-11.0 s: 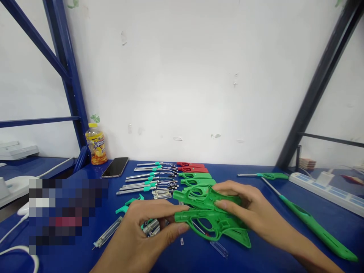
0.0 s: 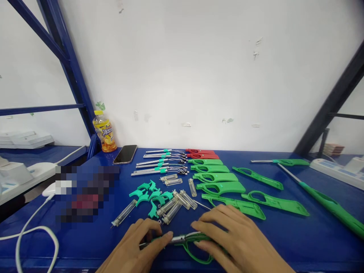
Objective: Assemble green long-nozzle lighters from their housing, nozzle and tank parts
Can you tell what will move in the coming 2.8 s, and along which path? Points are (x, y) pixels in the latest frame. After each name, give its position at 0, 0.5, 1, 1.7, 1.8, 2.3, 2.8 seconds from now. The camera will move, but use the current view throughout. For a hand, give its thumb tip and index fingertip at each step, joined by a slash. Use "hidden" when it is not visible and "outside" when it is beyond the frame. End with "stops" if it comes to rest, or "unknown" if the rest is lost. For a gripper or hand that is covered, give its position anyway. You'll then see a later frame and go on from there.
green lighter housing half (base): (204, 244) (209, 247) (209, 247) (209, 249) (209, 250) stops
right hand: (199, 241)/(192, 230) (220, 246)/(213, 234) (218, 246)/(213, 240) (219, 252)/(215, 244) (220, 254)/(215, 245) (222, 247)/(215, 248) (218, 248)/(212, 243)

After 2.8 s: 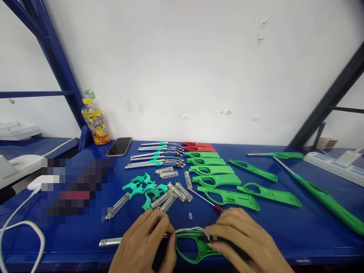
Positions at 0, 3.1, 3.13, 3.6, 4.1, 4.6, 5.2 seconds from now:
left hand: (167, 231)/(173, 236) (154, 240)/(177, 230) (154, 240)/(177, 230) (153, 243)/(175, 228) (156, 236)/(181, 228) (155, 236)/(177, 233) (140, 204)/(154, 199)
right hand: (212, 241)/(206, 235) (214, 243)/(211, 247) (214, 243)/(210, 246) (215, 242)/(210, 245) (216, 243)/(211, 244) stops

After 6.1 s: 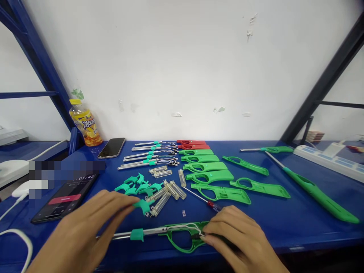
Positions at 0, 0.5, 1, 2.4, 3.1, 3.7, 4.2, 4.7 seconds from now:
teal plastic trigger: (143, 206) (187, 237) (187, 237) (191, 235) (192, 233) (191, 230) stops
left hand: (131, 215)/(137, 204) (165, 236)/(182, 230) (167, 231)/(184, 232) (169, 230)/(184, 237) (175, 230)/(187, 233) (168, 228)/(187, 220) (165, 226)/(187, 219) (164, 225)/(186, 218)
right hand: (205, 236)/(204, 238) (205, 236)/(206, 240) (204, 236)/(204, 240) (206, 229)/(205, 235) (205, 231)/(205, 237) (204, 229)/(204, 232) stops

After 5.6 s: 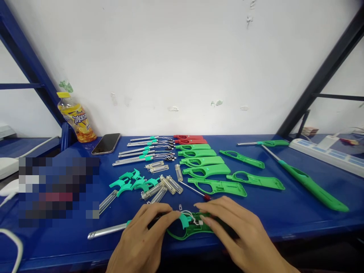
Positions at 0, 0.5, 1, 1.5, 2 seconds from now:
right hand: (206, 216)/(194, 209) (194, 219)/(188, 219) (191, 219)/(191, 222) (192, 217)/(189, 219) (188, 220)/(187, 219)

